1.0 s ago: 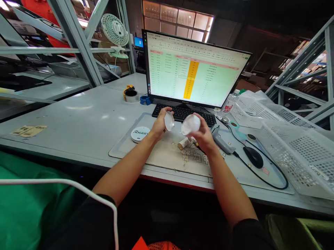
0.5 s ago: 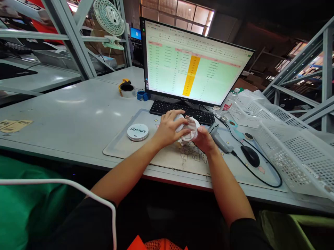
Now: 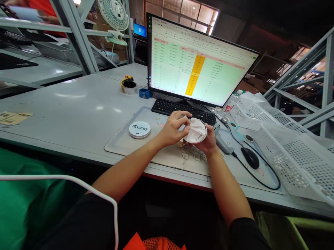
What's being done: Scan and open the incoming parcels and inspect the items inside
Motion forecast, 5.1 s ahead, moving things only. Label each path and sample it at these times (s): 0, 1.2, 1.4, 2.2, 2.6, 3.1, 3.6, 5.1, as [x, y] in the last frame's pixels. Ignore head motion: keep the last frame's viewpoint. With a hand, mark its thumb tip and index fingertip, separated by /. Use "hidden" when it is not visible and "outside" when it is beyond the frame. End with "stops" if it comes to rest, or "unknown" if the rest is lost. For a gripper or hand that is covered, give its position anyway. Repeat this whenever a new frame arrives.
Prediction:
white round cosmetic jar: [197, 131] [197, 123] [197, 124] [194, 126] [195, 132] [200, 125] [194, 132] [192, 127]
white round jar lid with beauty logo: [182, 124] [188, 125] [187, 126] [183, 124] [181, 123] [183, 125] [175, 121] [168, 134]
pale pink powder puff: [195, 131] hidden hidden hidden [191, 131] [198, 121] [186, 132] [166, 145]
left hand: [188, 126]/[187, 129] [196, 129]/[191, 123] [195, 131]/[194, 128] [190, 129]/[195, 127] [189, 131]/[194, 122] [192, 134]/[191, 122] [185, 119]/[183, 122] [167, 150]/[169, 141]
right hand: [205, 122]/[188, 123] [203, 121]/[196, 116] [198, 122]/[195, 116] [197, 124]/[192, 118] [201, 120]/[185, 124] [212, 117]/[196, 116] [196, 121]/[184, 122] [201, 118]/[190, 121]

